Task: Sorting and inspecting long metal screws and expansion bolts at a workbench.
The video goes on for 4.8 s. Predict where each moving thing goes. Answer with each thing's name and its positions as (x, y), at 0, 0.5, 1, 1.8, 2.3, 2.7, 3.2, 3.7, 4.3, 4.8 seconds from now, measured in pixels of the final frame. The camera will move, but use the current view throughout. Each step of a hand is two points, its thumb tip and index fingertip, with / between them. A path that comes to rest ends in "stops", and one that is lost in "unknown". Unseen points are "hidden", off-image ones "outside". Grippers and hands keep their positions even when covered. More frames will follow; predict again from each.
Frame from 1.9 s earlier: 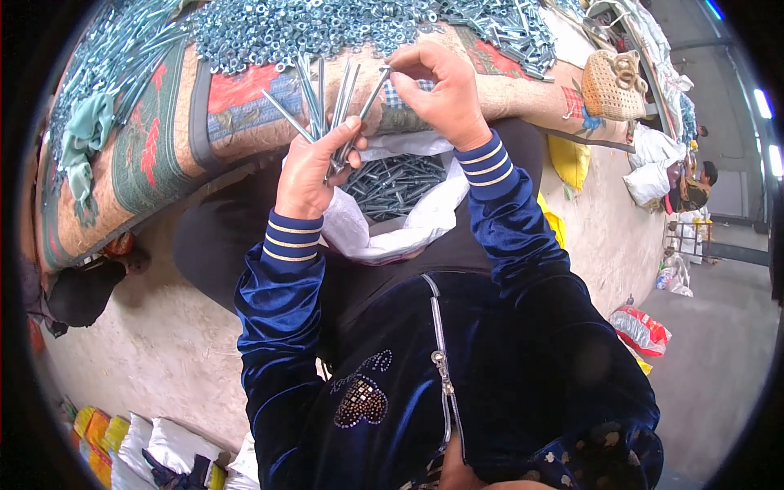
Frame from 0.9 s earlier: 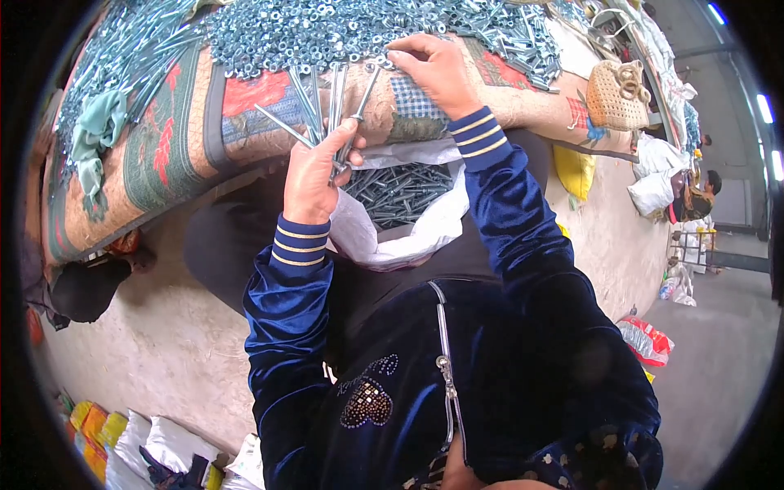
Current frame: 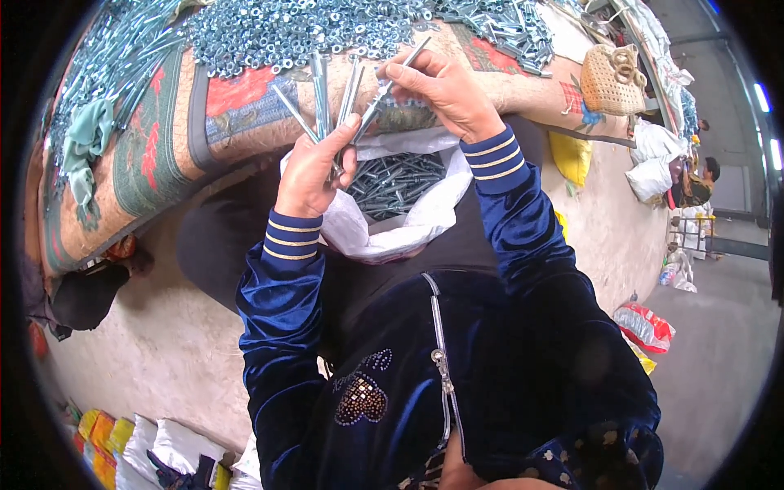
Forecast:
bunch of long metal bolts: (326, 113) (321, 104) (320, 104) (323, 103) (329, 99) (320, 95) (331, 104) (342, 109) (350, 112) (321, 103)
long metal expansion bolt: (388, 86) (391, 77) (392, 73) (397, 79) (399, 77) (397, 173) hidden hidden hidden hidden
long metal expansion bolt: hidden hidden hidden hidden hidden hidden (366, 103) (385, 107) (396, 118) (362, 100)
short metal sleeve: hidden hidden hidden hidden hidden hidden (464, 33) (423, 66) (418, 93) hidden
left hand: (354, 119)/(365, 132) (351, 117)/(353, 124) (352, 117)/(355, 123) (355, 119)/(357, 123) (359, 119)/(360, 126) (348, 116)/(348, 117) (362, 113)/(367, 118) (378, 121)/(381, 129) (389, 129)/(391, 132) (355, 109)/(362, 114)
right hand: (395, 67)/(384, 71) (381, 96)/(384, 90) (384, 59)/(380, 67) (394, 63)/(393, 66) (384, 80)/(378, 78) (445, 86)/(440, 76) (472, 29)/(468, 27) (428, 64)/(416, 51) (424, 90)/(412, 76) (443, 22)/(446, 19)

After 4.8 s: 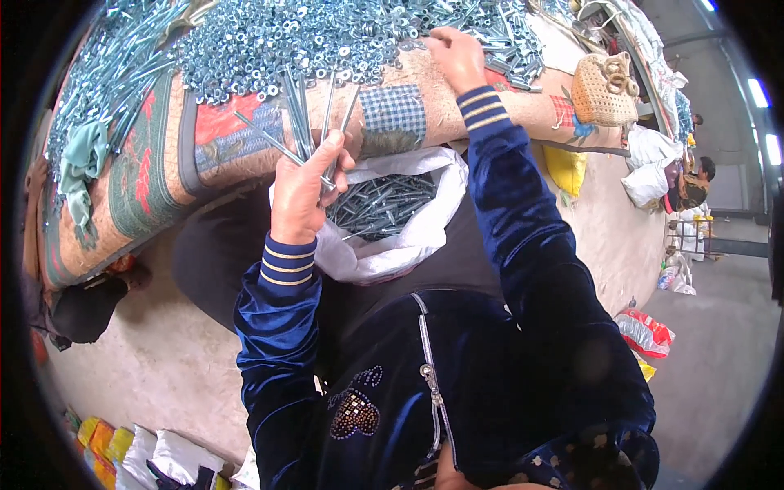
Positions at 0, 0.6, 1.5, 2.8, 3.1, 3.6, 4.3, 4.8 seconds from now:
bunch of long metal bolts: (303, 132) (296, 134) (300, 133) (304, 132) (297, 133) (327, 132) (316, 129) (318, 125)
long metal expansion bolt: (343, 127) (335, 129) (342, 126) (348, 132) (362, 121) (387, 104) (387, 101) (390, 96)
small hex nut: hidden hidden (356, 78) (367, 93) hidden hidden hidden hidden
left hand: (336, 137)/(344, 141) (329, 139)/(337, 142) (334, 130)/(344, 134) (341, 136)/(344, 139) (324, 127)/(340, 131) (353, 138)/(358, 147) stops
right hand: (427, 38)/(429, 36) (394, 65)/(400, 57) (362, 78)/(353, 66) (377, 92)/(370, 78) (361, 115)/(358, 108) (389, 94)/(382, 88) (388, 91)/(382, 88) (381, 110)/(373, 102)

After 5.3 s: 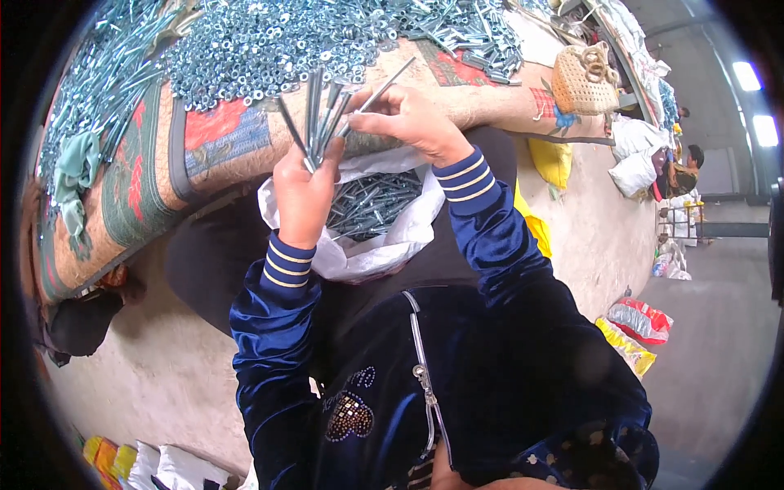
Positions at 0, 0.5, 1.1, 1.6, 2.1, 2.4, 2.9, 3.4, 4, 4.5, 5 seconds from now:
bunch of long metal bolts: (314, 127) (310, 126) (316, 134) (306, 133) (306, 135) (305, 132) (281, 132) (278, 122) (284, 52) (309, 71) (309, 78)
long metal expansion bolt: hidden hidden hidden (345, 111) (354, 118) (352, 123) (319, 118) (316, 110) (325, 43) (357, 63) (358, 68)
short metal sleeve: hidden hidden (422, 35) (412, 32) (391, 63) (364, 100) hidden hidden hidden hidden hidden
left hand: (340, 156)/(334, 145) (338, 148)/(338, 148) (337, 143)/(350, 141) (336, 142)/(346, 145) (340, 149)/(340, 156) (338, 143)/(344, 146) (310, 137)/(319, 140) (309, 131)/(312, 132) (315, 59)/(322, 65) (341, 84)/(342, 89) (340, 88)/(343, 92)
right hand: (351, 119)/(349, 119) (436, 42)/(449, 39) (425, 40)/(421, 31) (408, 40)/(406, 27) (401, 62)/(391, 55) (376, 92)/(370, 89) (380, 55)/(370, 46) (412, 56)/(409, 50) (366, 68)/(366, 61) (398, 37)/(393, 34) (385, 40)/(381, 30)

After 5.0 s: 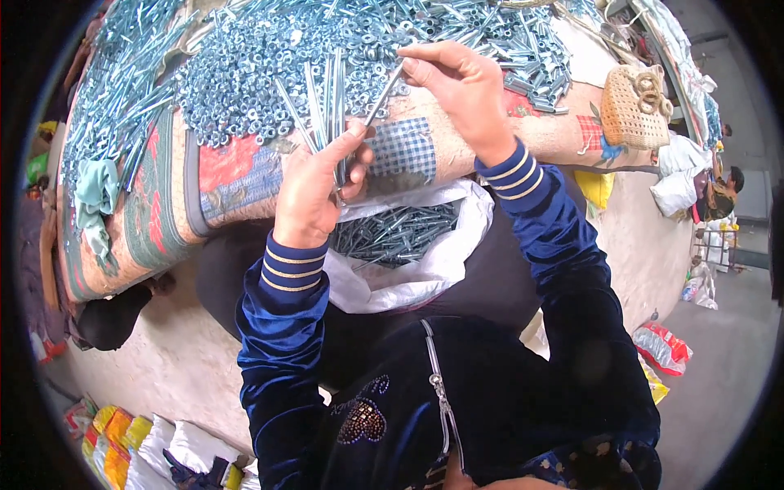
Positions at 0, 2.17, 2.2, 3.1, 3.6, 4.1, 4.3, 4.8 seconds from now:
bunch of long metal bolts: (323, 118) (341, 127) (343, 125) (331, 122) (329, 123) (333, 123) (339, 124) (320, 116)
long metal expansion bolt: (379, 104) (408, 104) (411, 101) (409, 92) (405, 92) (407, 94) (410, 92) hidden
small hex nut: (404, 60) (415, 95) (416, 93) (396, 104) (390, 108) hidden hidden hidden
left hand: (358, 130)/(363, 131) (361, 135)/(374, 134) (366, 138)/(378, 136) (368, 140)/(370, 138) (367, 139)/(367, 140) (368, 147)/(364, 140) (370, 145)/(364, 139) (347, 134)/(362, 130)
right hand: (409, 71)/(405, 57) (419, 77)/(409, 83) (422, 75)/(412, 80) (411, 75)/(401, 72) (412, 73)/(405, 67) (380, 113)/(380, 116) (381, 111)/(384, 114) (438, 55)/(434, 42)

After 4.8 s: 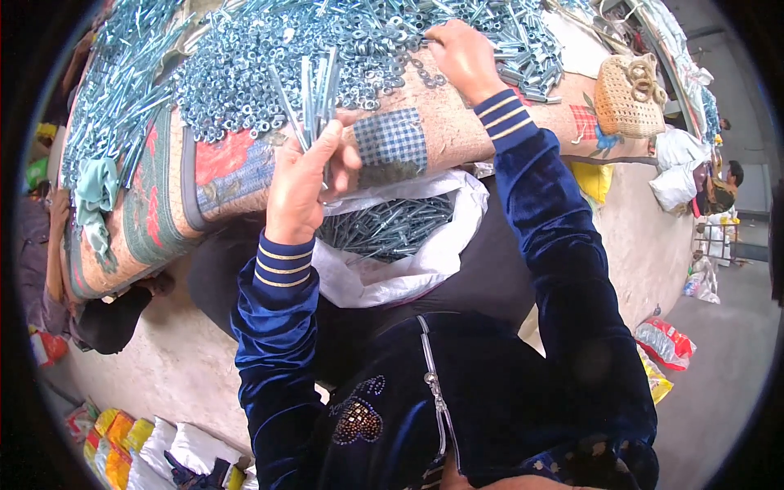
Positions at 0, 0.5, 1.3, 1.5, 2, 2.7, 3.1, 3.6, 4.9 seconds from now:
bunch of long metal bolts: (311, 108) (334, 121) (286, 117) (283, 116) (291, 116) (274, 117) (287, 120) (295, 116) (312, 118)
long metal expansion bolt: hidden (367, 118) (321, 111) (320, 110) (333, 116) (317, 109) (333, 118) (347, 134) (392, 82)
left hand: (337, 125)/(352, 121) (362, 141)/(373, 143) (312, 121)/(327, 125) (311, 123)/(327, 125) (321, 126)/(331, 129) (311, 122)/(316, 122) (327, 130)/(327, 129) (332, 124)/(340, 123) (351, 133)/(354, 136)
right hand: (429, 48)/(424, 37) (408, 45)/(401, 43) (441, 77)/(443, 66) (404, 78)/(403, 68) (400, 69)/(407, 67) (355, 87)/(350, 69) (376, 67)/(372, 63) (375, 82)/(372, 75) (395, 64)/(376, 69)

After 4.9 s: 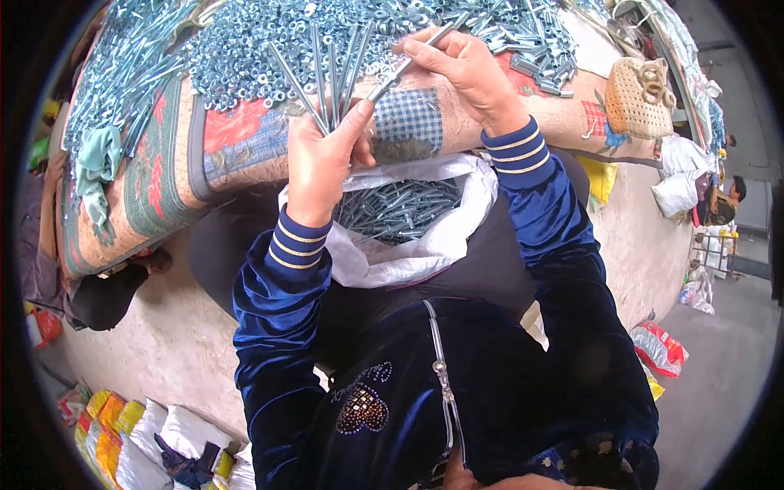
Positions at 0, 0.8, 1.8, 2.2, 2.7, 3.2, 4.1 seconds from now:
bunch of long metal bolts: (331, 88) (331, 89) (323, 97) (334, 101) (316, 93) (297, 92) (297, 99)
long metal expansion bolt: hidden hidden (361, 81) (387, 99) (371, 100) (340, 76) (337, 85)
short metal sleeve: hidden hidden hidden (426, 55) (357, 123) (327, 118) (329, 124)
left hand: (370, 105)/(372, 109) (368, 108)/(371, 114) (354, 102)/(366, 106) (374, 115)/(383, 119) (351, 99)/(359, 104) (327, 95)/(336, 94) (320, 93)/(339, 92)
right hand: (419, 41)/(398, 45) (400, 57)/(396, 61) (461, 13)/(458, 6) (435, 56)/(416, 45) (416, 84)/(408, 70) (430, 58)/(434, 49) (407, 64)/(414, 60)

